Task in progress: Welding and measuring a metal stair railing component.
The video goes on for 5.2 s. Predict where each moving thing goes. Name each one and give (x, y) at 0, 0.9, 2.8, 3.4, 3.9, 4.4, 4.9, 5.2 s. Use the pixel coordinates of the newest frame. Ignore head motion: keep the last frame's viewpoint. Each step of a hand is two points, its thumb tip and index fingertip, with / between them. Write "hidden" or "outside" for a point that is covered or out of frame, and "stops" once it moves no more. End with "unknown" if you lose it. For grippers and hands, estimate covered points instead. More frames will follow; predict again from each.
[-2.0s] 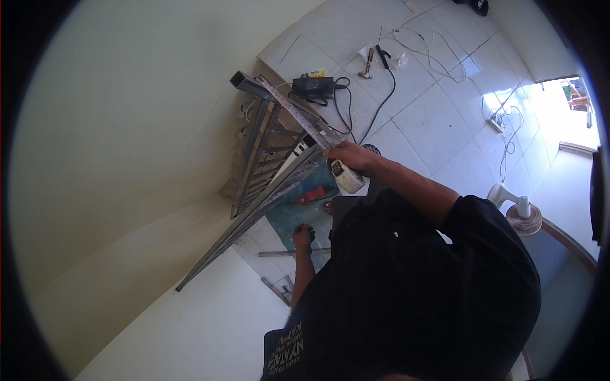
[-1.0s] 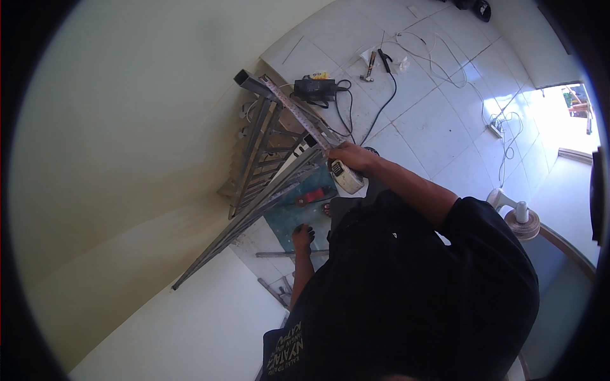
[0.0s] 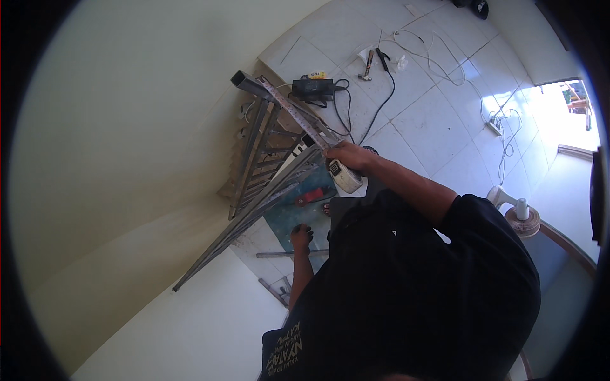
cream tape measure: (344, 176) (343, 176) (342, 162) (329, 148) (338, 129) (438, 96) stops
left hand: (304, 223)/(305, 223) (304, 223)/(305, 223) (356, 251)/(356, 249) (392, 261)/(393, 258) (399, 257)/(400, 254) (432, 225)/(433, 224) (415, 240)/(415, 238) (431, 225)/(431, 223)
right hand: (325, 152)/(329, 166) (325, 152)/(328, 165) (323, 145)/(323, 155) (312, 136)/(314, 145) (324, 116)/(322, 123) (418, 77)/(426, 94) (427, 101)/(432, 99) (427, 105)/(429, 102)

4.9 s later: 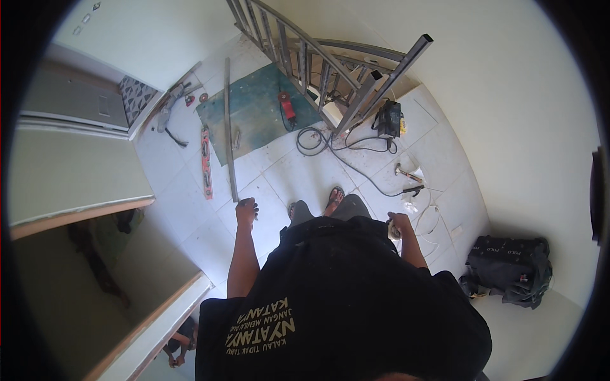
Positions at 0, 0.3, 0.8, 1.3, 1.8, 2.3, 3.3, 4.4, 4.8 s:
cream tape measure: (394, 230) (395, 226) (391, 240) (382, 250) (384, 248) (386, 247) (386, 248) (378, 250) (375, 251)
left hand: (253, 199)/(254, 200) (266, 219)/(267, 221) (260, 220)/(261, 221) (260, 214)/(261, 216) (259, 218)/(260, 220) (262, 221)/(263, 222) unknown
right hand: (389, 213)/(389, 220) (386, 211)/(388, 215) (382, 226)/(384, 227) (375, 235)/(378, 237) (377, 235)/(378, 235) (377, 234)/(378, 235) (377, 236)/(378, 235) (372, 235)/(375, 237) (370, 237)/(372, 239)

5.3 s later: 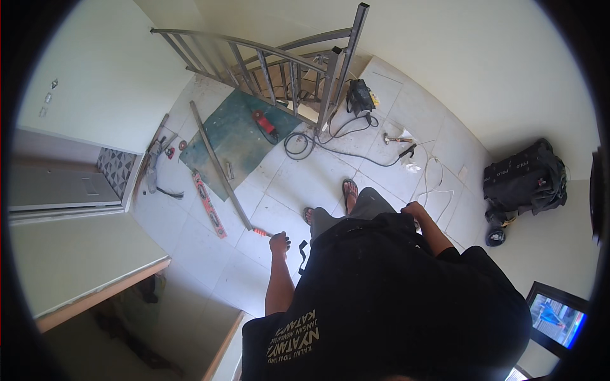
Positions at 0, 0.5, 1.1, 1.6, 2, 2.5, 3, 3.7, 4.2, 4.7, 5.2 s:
cream tape measure: (416, 223) (429, 205) (430, 187) (424, 185) (426, 188) (427, 188) (429, 183) (439, 202) (432, 207) (435, 227) (455, 179)
left hand: (284, 232)/(286, 232) (303, 231)/(305, 232) (337, 231)/(336, 233) (340, 220)/(338, 222) (339, 223)/(336, 225) (339, 227)/(338, 228) (342, 225)/(340, 226) (344, 193)/(338, 196) (350, 159)/(343, 160) (350, 145)/(345, 148) (377, 138)/(371, 141)
right hand: (402, 212)/(405, 212) (420, 196)/(423, 198) (422, 180)/(424, 181) (419, 180)/(420, 182) (421, 182)/(423, 184) (421, 183)/(422, 185) (424, 179)/(425, 181) (432, 192)/(432, 194) (433, 195)/(432, 200) (434, 213)/(432, 217) (454, 168)/(452, 172)

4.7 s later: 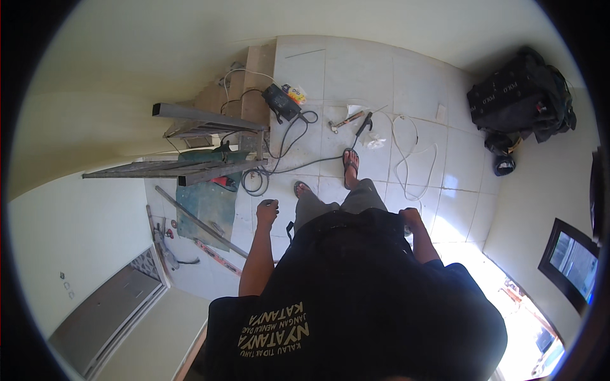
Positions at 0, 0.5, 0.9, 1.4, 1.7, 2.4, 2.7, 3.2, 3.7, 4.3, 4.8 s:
cream tape measure: (406, 227) (417, 161) (411, 157) (373, 144) (304, 164) (320, 234) (325, 259) (322, 238) (326, 239) (301, 211) (325, 261)
left hand: (277, 200)/(276, 201) (297, 183)/(294, 185) (293, 190)/(293, 194) (316, 181)/(308, 181) (319, 167)/(311, 161) (315, 257)/(303, 266) (333, 251)/(325, 266) (332, 226)/(326, 239) (335, 233)/(327, 245) (310, 212)/(302, 218) (327, 261)/(323, 265)
right hand: (400, 212)/(401, 214) (412, 148)/(412, 151) (401, 145)/(403, 147) (359, 132)/(361, 132) (296, 149)/(303, 148) (281, 101)/(281, 97) (275, 99)/(272, 93) (277, 100)/(273, 95) (276, 100)/(269, 92) (359, 146)/(359, 141) (379, 159)/(380, 155)

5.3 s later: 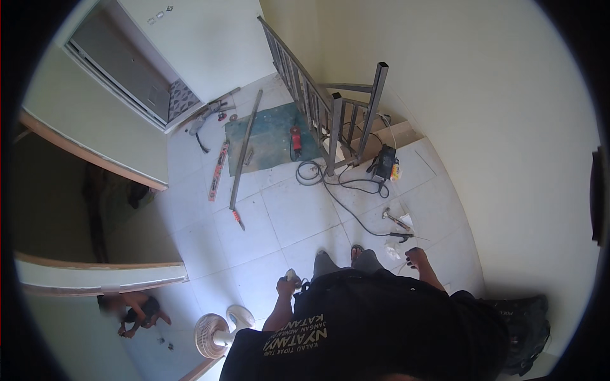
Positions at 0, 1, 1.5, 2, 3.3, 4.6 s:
cream tape measure: (293, 278) (302, 273) (302, 259) (300, 267) (296, 262) (279, 268)
left hand: (297, 279)/(287, 279) (308, 275)/(296, 273) (308, 261)/(297, 259) (306, 270)/(294, 267) (300, 266)/(290, 261) (284, 267)/(275, 268)
right hand: (407, 253)/(408, 255) (410, 264)/(411, 265) (408, 268)/(409, 268) (408, 274)/(409, 274) (402, 276)/(403, 276) (387, 262)/(389, 263)

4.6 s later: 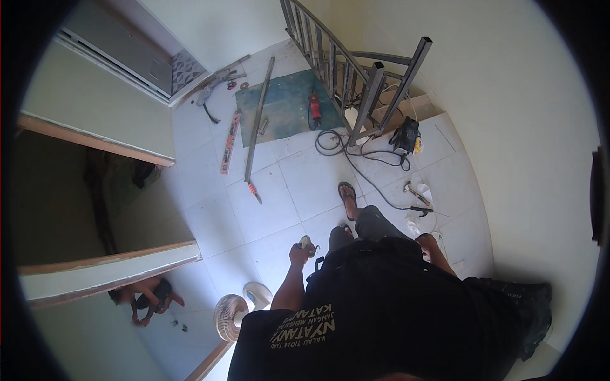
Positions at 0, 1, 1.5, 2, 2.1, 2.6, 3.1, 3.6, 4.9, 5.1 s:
cream tape measure: (307, 246) (283, 126) (297, 112) (286, 112) (285, 114) (314, 113) (427, 40) outside outside outside
left hand: (313, 246)/(302, 246) (282, 122)/(283, 125) (289, 101)/(293, 108) (283, 106)/(289, 113) (282, 112)/(286, 116) (268, 73)/(269, 75) (279, 88)/(281, 91) (251, 147)/(251, 151) (250, 140)/(252, 144) (252, 137)/(253, 141)
right hand: (416, 240)/(417, 242) (300, 119)/(306, 121) (301, 102)/(304, 112) (273, 112)/(288, 113) (271, 112)/(287, 114) (309, 117)/(317, 120) (419, 37)/(425, 44) outside outside outside

